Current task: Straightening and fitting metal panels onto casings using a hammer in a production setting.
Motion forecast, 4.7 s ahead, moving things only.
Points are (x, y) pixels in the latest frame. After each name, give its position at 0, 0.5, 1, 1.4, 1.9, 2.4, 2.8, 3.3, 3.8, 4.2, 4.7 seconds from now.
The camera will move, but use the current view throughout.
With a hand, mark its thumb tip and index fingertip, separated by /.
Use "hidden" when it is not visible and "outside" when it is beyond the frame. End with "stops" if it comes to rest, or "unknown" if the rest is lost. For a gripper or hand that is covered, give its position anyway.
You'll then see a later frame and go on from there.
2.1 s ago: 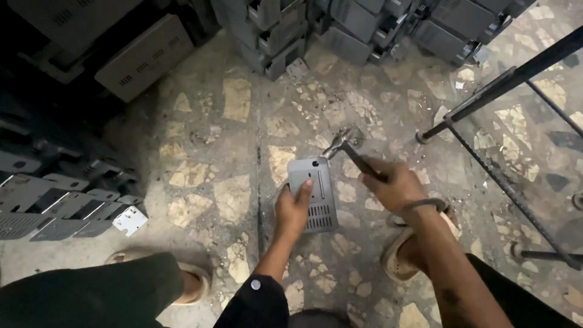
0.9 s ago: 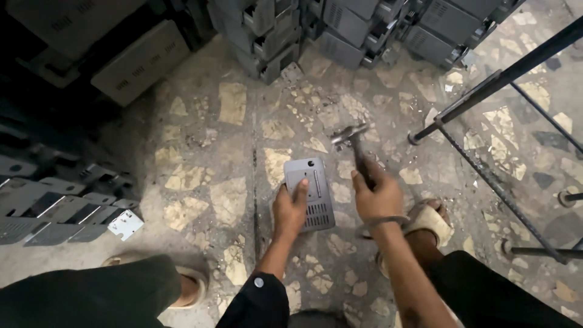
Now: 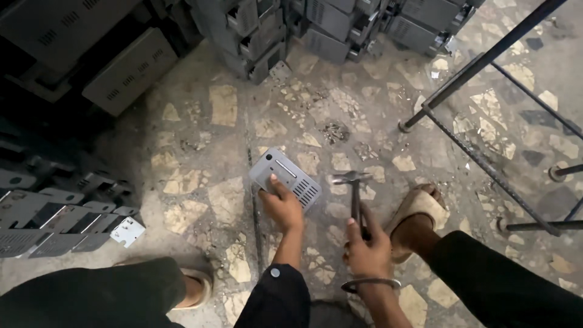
hammer with dark handle: (355, 200) (370, 194) (363, 208) (354, 206) (351, 206) (355, 205) (347, 196) (349, 205) (351, 201) (351, 195) (321, 207)
grey vented metal cover panel: (286, 180) (285, 182) (282, 183) (283, 182) (282, 186) (281, 186) (282, 186) (282, 184) (284, 174) (309, 234) (275, 206)
left hand: (274, 176)/(272, 187) (273, 178)/(268, 188) (272, 180)/(265, 186) (272, 179)/(263, 187) (272, 182)/(267, 190) (270, 182)/(265, 191) (270, 182)/(261, 189) (253, 192)/(263, 186) (310, 203)/(302, 203) (288, 188)/(292, 191) (243, 180)/(261, 179)
right hand: (349, 222)/(360, 205) (361, 218)/(373, 201) (348, 230)/(354, 222) (346, 227)/(353, 215) (345, 228)/(353, 210) (342, 229)/(359, 210) (349, 220)/(356, 197) (348, 221)/(351, 207) (351, 219)/(355, 205) (350, 214)/(356, 196) (321, 229)/(324, 211)

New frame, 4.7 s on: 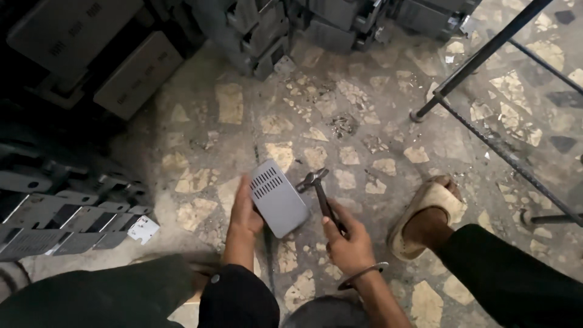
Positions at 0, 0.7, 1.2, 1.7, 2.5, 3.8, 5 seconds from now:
hammer with dark handle: (323, 199) (344, 197) (376, 185) (351, 200) (354, 199) (345, 152) (342, 165)
grey vented metal cover panel: (279, 199) (284, 193) (283, 193) (281, 193) (282, 188) (304, 190) (303, 189)
left hand: (246, 174)/(265, 173) (258, 176)/(262, 189) (270, 183)/(275, 192) (269, 184)/(276, 195) (271, 178)/(277, 191) (304, 173)/(299, 177) (302, 175)/(296, 180)
right hand: (324, 221)/(327, 203) (339, 217)/(348, 203) (370, 207)/(381, 191) (351, 222)/(354, 209) (353, 219)/(359, 205) (356, 164)/(353, 155) (347, 182)/(347, 170)

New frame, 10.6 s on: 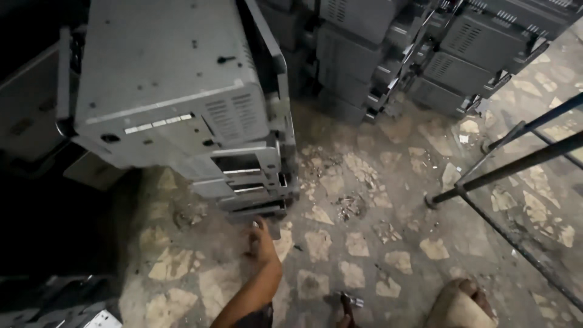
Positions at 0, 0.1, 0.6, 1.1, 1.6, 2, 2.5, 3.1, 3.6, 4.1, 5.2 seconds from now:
hammer with dark handle: hidden hidden hidden (344, 281) (408, 292) (569, 262) hidden outside outside outside outside
grey vented metal cover panel: (169, 68) (171, 79) (200, 139) (177, 143) (85, 175) hidden outside outside outside outside outside
short stack of grey metal casings: (223, 146) (225, 156) (232, 200) hidden hidden hidden hidden hidden hidden hidden hidden
left hand: (241, 249)/(245, 238) (240, 255)/(249, 238) (268, 314)/(274, 291) (189, 234)/(229, 212) outside/(110, 266) unknown

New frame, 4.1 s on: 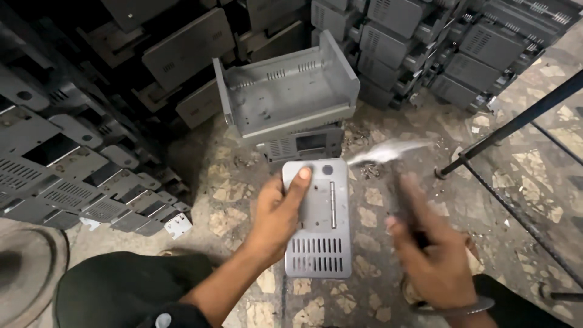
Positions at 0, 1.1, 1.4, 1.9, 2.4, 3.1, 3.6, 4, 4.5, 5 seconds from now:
hammer with dark handle: (401, 187) (421, 185) (392, 202) (355, 218) (389, 209) (408, 198) (369, 218) (379, 216) (407, 217) (401, 190)
grey vented metal cover panel: (316, 219) (315, 223) (305, 207) (287, 189) (280, 193) (277, 191) stops
left hand: (298, 174)/(311, 181) (306, 175)/(314, 178) (277, 160)/(292, 167) (271, 163)/(282, 159) (263, 163)/(272, 165) (262, 164)/(269, 163) (259, 162)/(266, 159) (258, 162)/(268, 160) (258, 162)/(267, 159) (262, 162)/(271, 161)
right hand: (392, 227)/(409, 177) (404, 221)/(429, 177) (387, 234)/(397, 196) (349, 248)/(346, 233) (382, 237)/(391, 204) (401, 232)/(410, 198) (367, 249)/(376, 213) (373, 248)/(387, 214) (385, 246)/(420, 210) (396, 223)/(400, 184)

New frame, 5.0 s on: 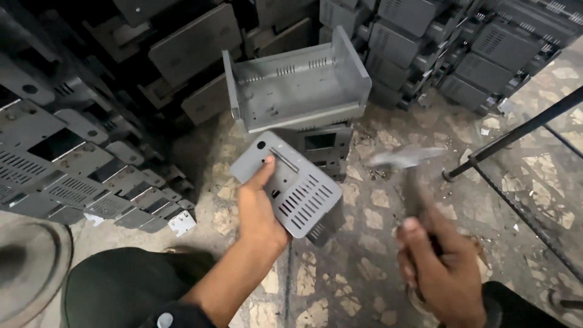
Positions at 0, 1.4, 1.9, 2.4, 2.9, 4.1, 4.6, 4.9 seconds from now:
hammer with dark handle: (414, 193) (470, 205) (411, 250) (358, 298) (453, 230) (462, 211) (499, 207) (484, 209)
grey vented metal cover panel: (287, 186) (292, 191) (294, 301) (319, 280) (392, 235) (335, 228) (340, 237) (336, 239)
left hand: (271, 159)/(280, 159) (279, 164)/(288, 164) (302, 327)/(311, 301) (305, 308)/(302, 285) (291, 161)/(293, 169) (334, 187)/(344, 203) (342, 194)/(352, 215) (336, 194)/(347, 216)
right hand: (409, 227)/(414, 186) (440, 235)/(442, 232) (413, 282)/(386, 262) outside/(369, 304) (440, 240)/(432, 247) (437, 201)/(439, 218) (475, 188)/(468, 206) (454, 206)/(451, 203)

